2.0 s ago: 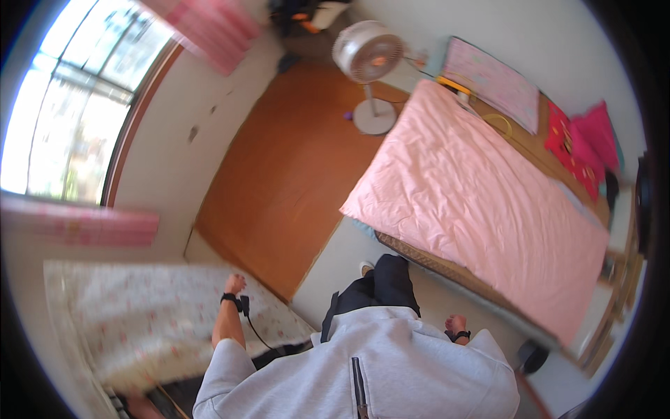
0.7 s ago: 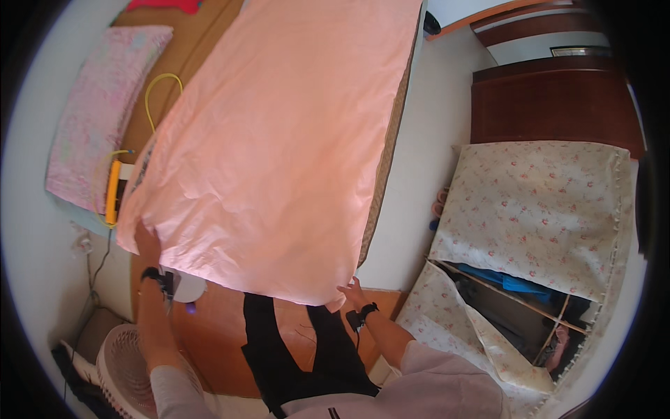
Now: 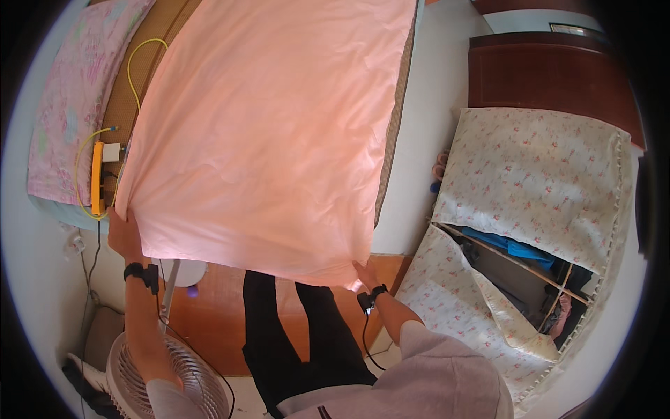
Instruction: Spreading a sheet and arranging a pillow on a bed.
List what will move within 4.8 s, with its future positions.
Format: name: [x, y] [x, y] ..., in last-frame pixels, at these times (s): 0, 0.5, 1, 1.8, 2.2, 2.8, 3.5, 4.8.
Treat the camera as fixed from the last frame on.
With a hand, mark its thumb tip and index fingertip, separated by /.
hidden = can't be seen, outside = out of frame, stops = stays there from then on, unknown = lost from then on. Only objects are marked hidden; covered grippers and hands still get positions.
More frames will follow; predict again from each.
pink quilt: [274, 115] [280, 124] [227, 119] [233, 90] [219, 79] [215, 81] [183, 108] [369, 98]
left hand: [127, 206]/[117, 209] [142, 220]/[129, 222] [149, 233]/[142, 234] [131, 189]/[125, 185] [126, 197]/[123, 197] [124, 209]/[119, 209] [133, 230]/[126, 230] [366, 221]/[350, 209]
right hand: [354, 258]/[356, 254] [365, 270]/[372, 267] [288, 202]/[286, 197] [156, 120]/[151, 118] [136, 113]/[136, 112] [142, 127]/[136, 123] [154, 161]/[133, 148] [445, 231]/[443, 230]

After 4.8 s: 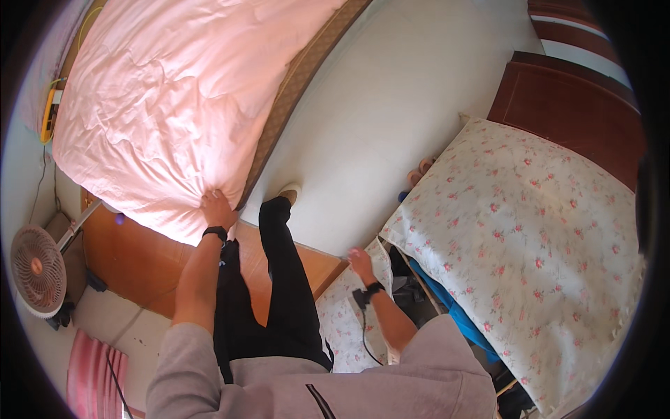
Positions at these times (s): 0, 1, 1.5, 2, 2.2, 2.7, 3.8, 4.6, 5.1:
pink quilt: [194, 58] [208, 5] [220, 19] outside [172, 1] outside [154, 3] [241, 22] [241, 22]
left hand: [229, 212]/[213, 192] [236, 118]/[232, 108] [270, 148]/[269, 150] [88, 24]/[80, 24] [87, 32]/[84, 32] [78, 40]/[75, 38] [72, 51]/[70, 54] [97, 25]/[91, 22] [142, 7]/[135, 0]
right hand: [357, 256]/[356, 254] [329, 5]/[335, 10] [341, 28]/[358, 29] unknown

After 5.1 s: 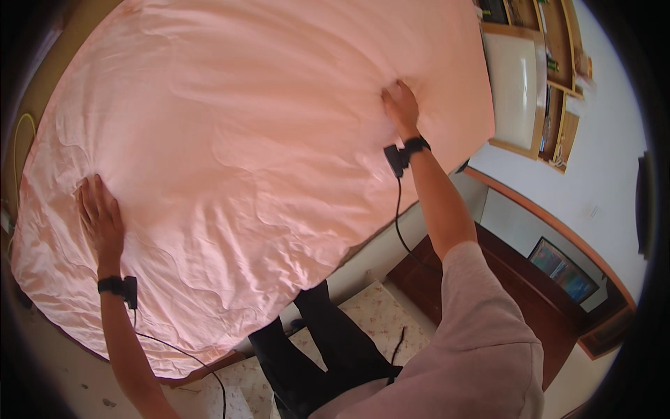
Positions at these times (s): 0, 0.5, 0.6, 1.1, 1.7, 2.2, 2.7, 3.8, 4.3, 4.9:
pink quilt: [236, 147] [236, 147] [236, 147] [236, 147] [275, 126] [265, 120] [250, 127] [270, 114] [285, 108] [280, 109]
left hand: [109, 196]/[97, 172] [163, 106]/[158, 100] [233, 70]/[228, 53] [327, 8]/[307, 9] outside outside outside outside outside outside
right hand: [384, 88]/[398, 80] [372, 87]/[390, 77] [374, 90]/[393, 81] [368, 101]/[380, 84] outside outside outside outside outside outside

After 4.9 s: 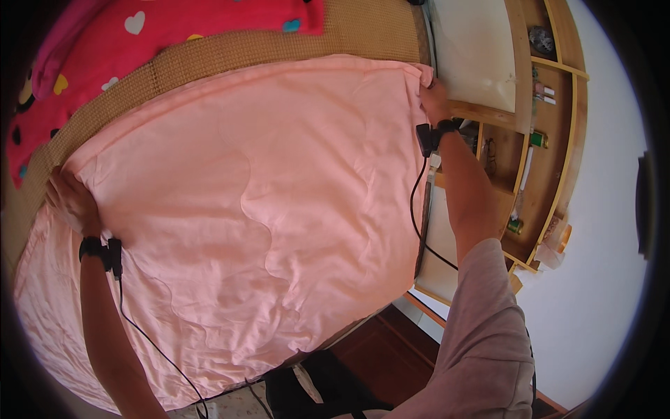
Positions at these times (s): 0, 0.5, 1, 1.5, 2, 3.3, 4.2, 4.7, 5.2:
pink quilt: [209, 230] [224, 223] [215, 221] [215, 224] [213, 233] [214, 228] [211, 243] [211, 243] [211, 236]
left hand: [64, 168]/[58, 163] [83, 160]/[72, 158] [67, 169]/[58, 164] [74, 164]/[66, 159] [76, 165]/[66, 161] [74, 171]/[62, 167] [74, 161]/[65, 160] [202, 281]/[183, 273] [274, 351]/[279, 340]
right hand: [418, 73]/[420, 78] [457, 67]/[457, 76] [433, 63]/[435, 69] [371, 55]/[371, 48] [346, 46]/[346, 40] [406, 56]/[406, 49] [323, 231]/[336, 207] [323, 231]/[342, 213] [401, 283]/[400, 284]

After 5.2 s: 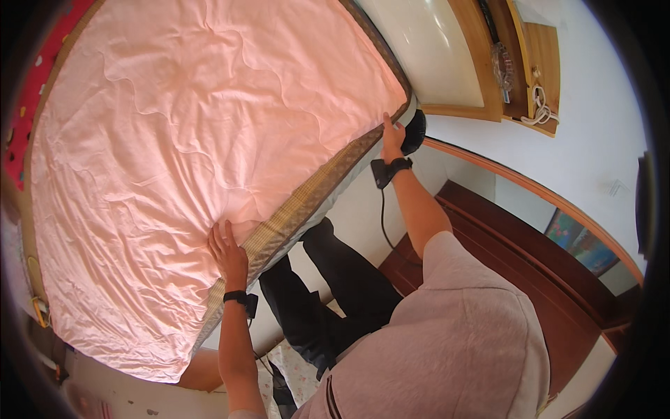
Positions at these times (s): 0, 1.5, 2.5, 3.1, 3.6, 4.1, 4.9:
pink quilt: [167, 168] [165, 207] [202, 166] [192, 204] [213, 200] [201, 176] [200, 155]
left hand: [233, 247]/[223, 226] [272, 182]/[264, 180] [267, 248]/[272, 257] [249, 309]/[260, 303] [275, 326]/[281, 317] [124, 326]/[124, 316] [108, 196]/[97, 196]
right hand: [375, 112]/[380, 118] [323, 205]/[306, 196] [474, 102]/[467, 96] [468, 106]/[462, 104] [464, 134]/[458, 134] outside outside

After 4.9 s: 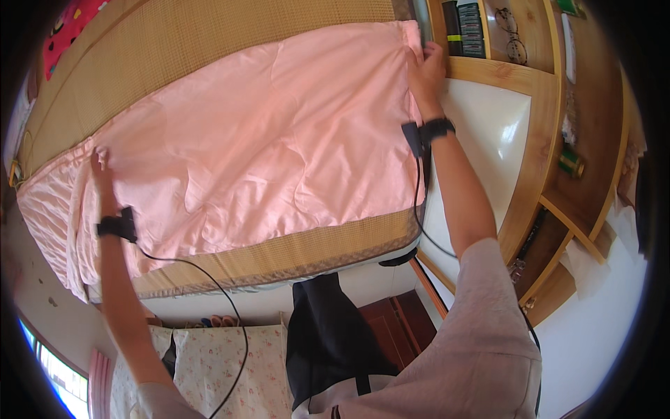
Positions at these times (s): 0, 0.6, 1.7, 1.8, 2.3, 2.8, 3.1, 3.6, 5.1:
pink quilt: [220, 157] [193, 184] [199, 180] [197, 180] [157, 239] [141, 264] [136, 329] [121, 411] [201, 226]
left hand: [117, 155]/[108, 145] [277, 244]/[276, 241] [248, 240]/[256, 235] [254, 247]/[262, 243] [306, 265]/[307, 219] [314, 343]/[296, 302] [325, 382]/[314, 335] outside [433, 280]/[434, 255]
right hand: [414, 55]/[434, 50] [426, 170]/[429, 168] [438, 189]/[426, 173] [431, 193]/[421, 177] [300, 324]/[292, 311] [338, 289]/[315, 268] outside unknown

